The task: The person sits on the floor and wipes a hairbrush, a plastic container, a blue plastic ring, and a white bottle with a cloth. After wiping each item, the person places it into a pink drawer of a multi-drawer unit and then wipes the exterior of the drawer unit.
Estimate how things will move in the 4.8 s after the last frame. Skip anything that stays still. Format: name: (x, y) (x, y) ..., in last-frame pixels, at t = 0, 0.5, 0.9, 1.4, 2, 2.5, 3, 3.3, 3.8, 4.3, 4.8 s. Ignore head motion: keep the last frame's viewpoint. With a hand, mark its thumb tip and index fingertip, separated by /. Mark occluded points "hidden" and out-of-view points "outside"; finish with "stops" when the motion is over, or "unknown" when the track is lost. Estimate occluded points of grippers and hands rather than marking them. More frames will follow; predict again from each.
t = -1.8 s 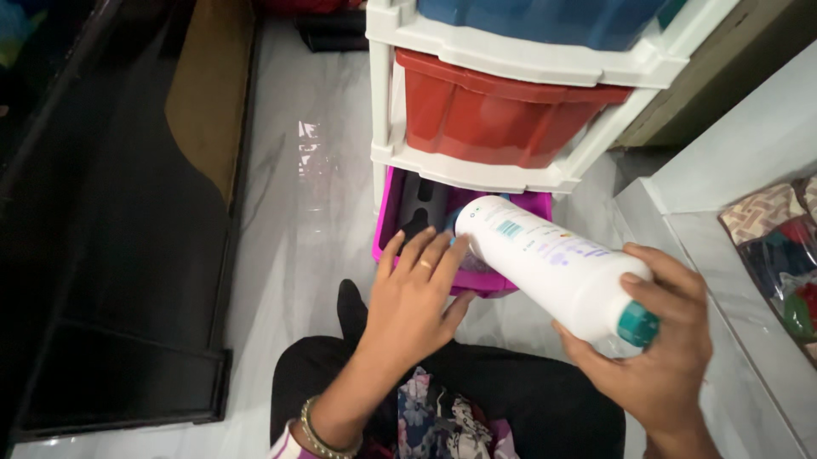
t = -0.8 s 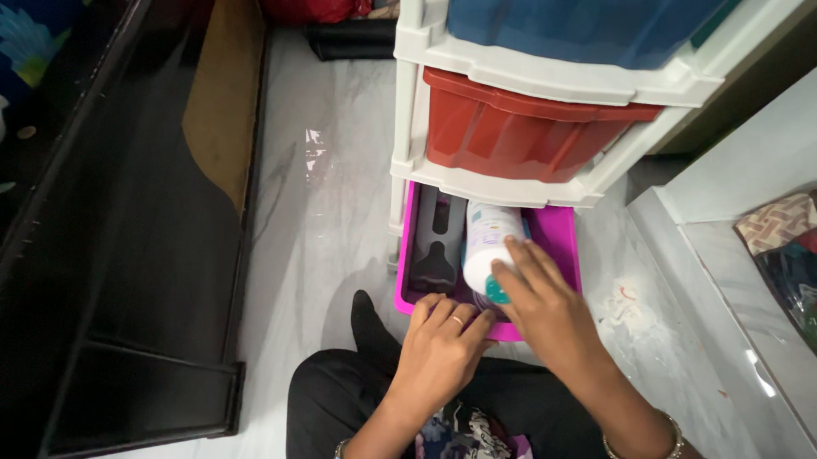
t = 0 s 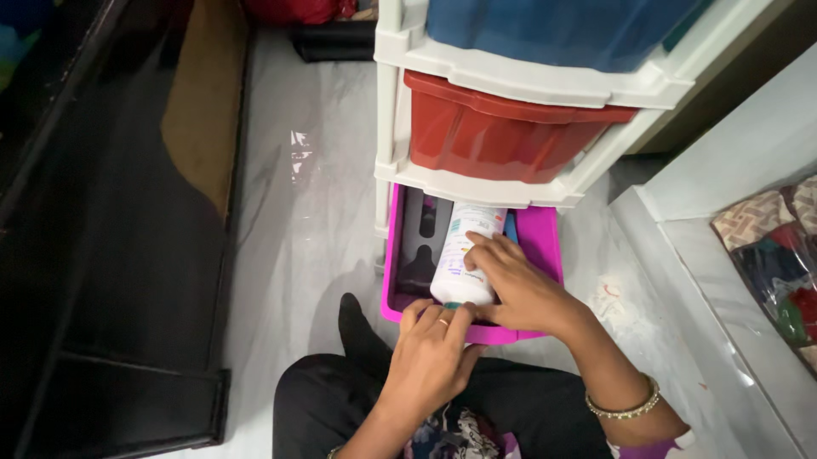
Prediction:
white bottle with teal cap: (465, 255) (476, 238) (477, 225) (477, 225) hidden hidden hidden hidden hidden hidden hidden
pink plastic drawer: (475, 277) (477, 279) (475, 264) (462, 265) (477, 232) (479, 218) stops
black, white and red patterned cloth: (471, 435) (471, 435) (471, 435) (471, 435) (471, 435) (471, 435) (471, 435) (471, 435) (471, 435) (473, 441) (451, 444)
left hand: (480, 349)/(470, 316) (490, 351)/(475, 323) (441, 326)/(396, 298) (453, 331)/(414, 298) (451, 271)/(434, 238) (447, 257)/(435, 224) (445, 247)/(415, 213) (454, 247)/(408, 204) (451, 257)/(425, 216) (466, 414)/(465, 385) outside/(446, 444)
right hand: (471, 311)/(471, 268) (495, 261)/(487, 234) (564, 326)/(599, 307) (479, 322)/(516, 307) (490, 266)/(520, 247) (495, 258)/(512, 234) (495, 257)/(527, 231) (495, 253)/(538, 221) (505, 262)/(535, 237) (489, 449)/(492, 417) outside/(446, 449)

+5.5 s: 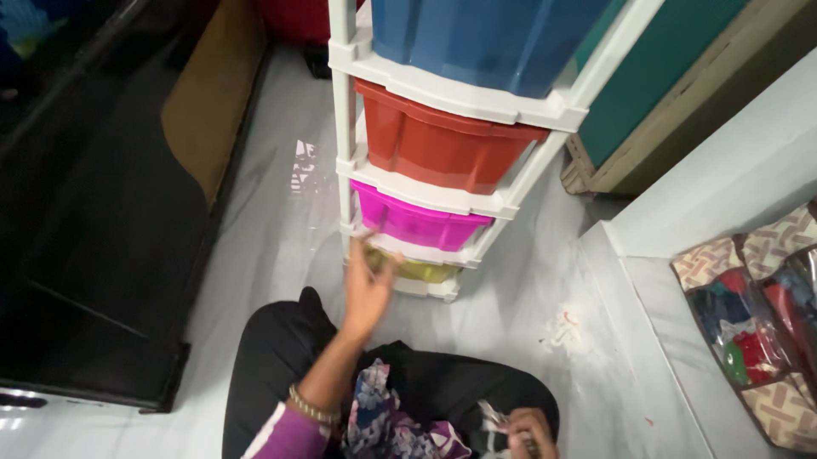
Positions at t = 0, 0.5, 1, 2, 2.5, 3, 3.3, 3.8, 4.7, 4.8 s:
pink plastic drawer: (417, 221) (417, 221) (417, 221) (431, 231) (433, 225) stops
black, white and red patterned cloth: (500, 431) (492, 269) (500, 262) (463, 274) (458, 268) (443, 307) (438, 303) (459, 314) (491, 249) (483, 228)
white multi-drawer unit: (444, 140) (458, 151) (453, 155) (450, 147) stops
yellow plastic drawer: (415, 269) (415, 269) (415, 269) (415, 269) (415, 269) (415, 269) (418, 260) (412, 239) stops
left hand: (398, 258)/(376, 230) (355, 212)/(353, 198) (361, 222)/(359, 208) (417, 242)/(422, 257) (420, 226)/(411, 242) (411, 264)/(410, 286) (405, 268)/(412, 276) (401, 270)/(405, 286) (420, 219)/(429, 211) (433, 186)/(435, 169)
right hand: (518, 412)/(517, 409) (495, 248)/(513, 235) (506, 238)/(516, 232) (485, 248)/(482, 247) (471, 239)/(476, 237) (455, 283)/(455, 278) (453, 276)/(447, 275) (483, 284)/(483, 285) (524, 226)/(523, 218) (515, 197)/(510, 185)

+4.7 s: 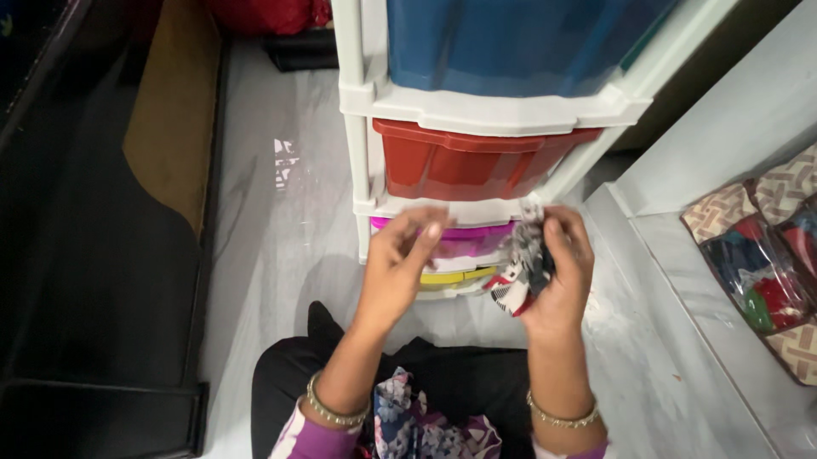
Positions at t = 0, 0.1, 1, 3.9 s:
black, white and red patterned cloth: (521, 263) (512, 242) (589, 219) hidden
left hand: (433, 234)/(440, 219) (445, 196)/(441, 173) (455, 159)/(466, 152) outside
right hand: (552, 228)/(548, 218) (541, 197)/(532, 183) (621, 169)/(625, 162) outside

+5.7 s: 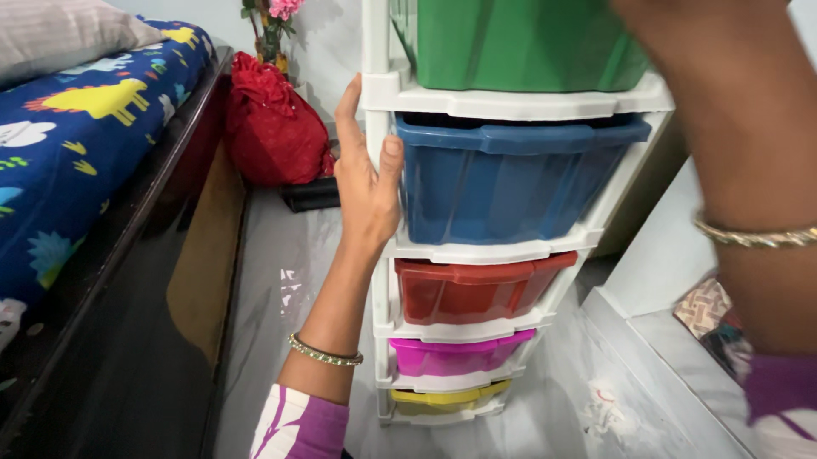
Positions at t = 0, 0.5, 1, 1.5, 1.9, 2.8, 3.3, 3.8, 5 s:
black, white and red patterned cloth: hidden hidden (706, 68) (688, 163) (530, 143) (589, 206) (443, 194) (411, 241) (638, 198)
left hand: (393, 138)/(353, 83) (400, 139)/(363, 80) (398, 148)/(363, 92) (420, 166)/(368, 110) (479, 224)/(474, 162) (542, 286)/(554, 227) (438, 262)/(442, 219) (411, 301)/(396, 257) (616, 264)/(633, 205)

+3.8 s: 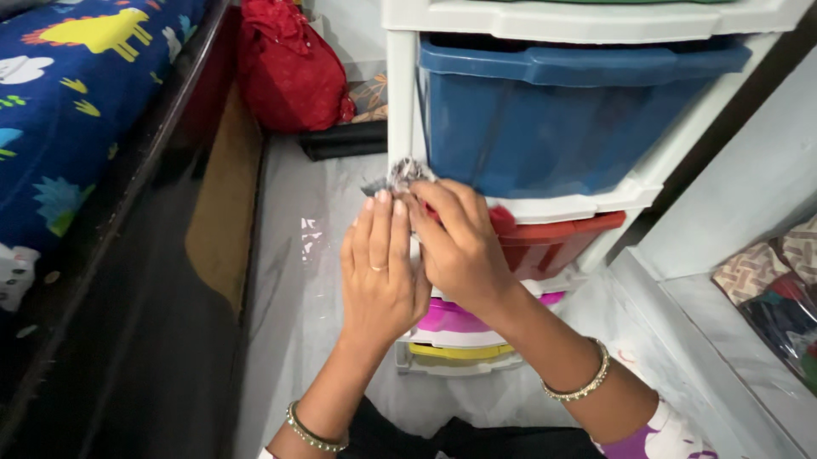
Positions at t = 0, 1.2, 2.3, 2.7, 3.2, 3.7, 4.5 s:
black, white and red patterned cloth: (415, 185) (683, 130) (418, 236) (423, 279) (476, 300) (591, 291) (583, 302)
left hand: (416, 252)/(398, 204) (648, 208)/(680, 138) (418, 282)/(412, 246) (408, 311)/(402, 277) (462, 340)/(462, 302) (573, 334)/(587, 291) (578, 339)/(588, 299)
right hand: (415, 219)/(405, 190) (676, 149)/(679, 132) (419, 277)/(416, 251) (413, 310)/(405, 288) (475, 332)/(469, 309) (600, 310)/(597, 292) (577, 322)/(588, 303)

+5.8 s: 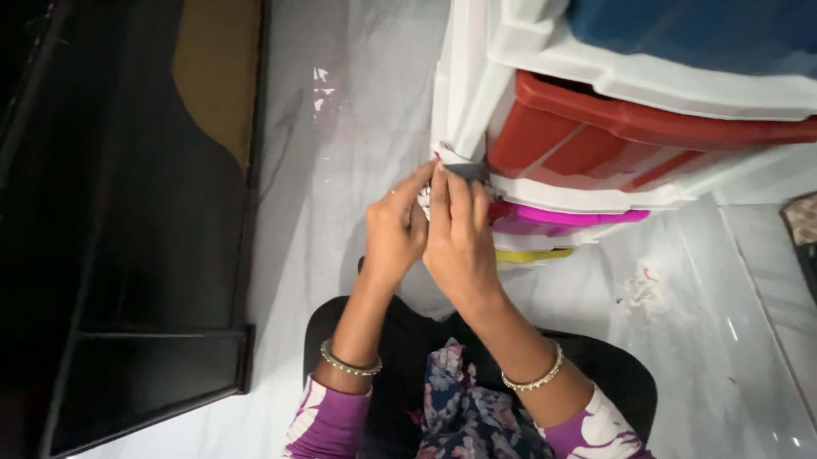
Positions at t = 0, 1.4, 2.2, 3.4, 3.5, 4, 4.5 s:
black, white and red patterned cloth: (453, 176) (578, 264) (649, 268) (420, 241) (419, 243) (422, 267) (474, 280)
left hand: (415, 198)/(432, 159) (544, 290)/(555, 256) (623, 288)/(641, 267) (399, 257)/(400, 239) (396, 254)/(396, 236) (416, 271)/(407, 253) (473, 292)/(468, 283)
right hand: (437, 209)/(437, 168) (573, 283)/(564, 254) (647, 287)/(651, 259) (419, 264)/(416, 242) (414, 268)/(413, 248) (424, 298)/(420, 277) (474, 299)/(473, 282)

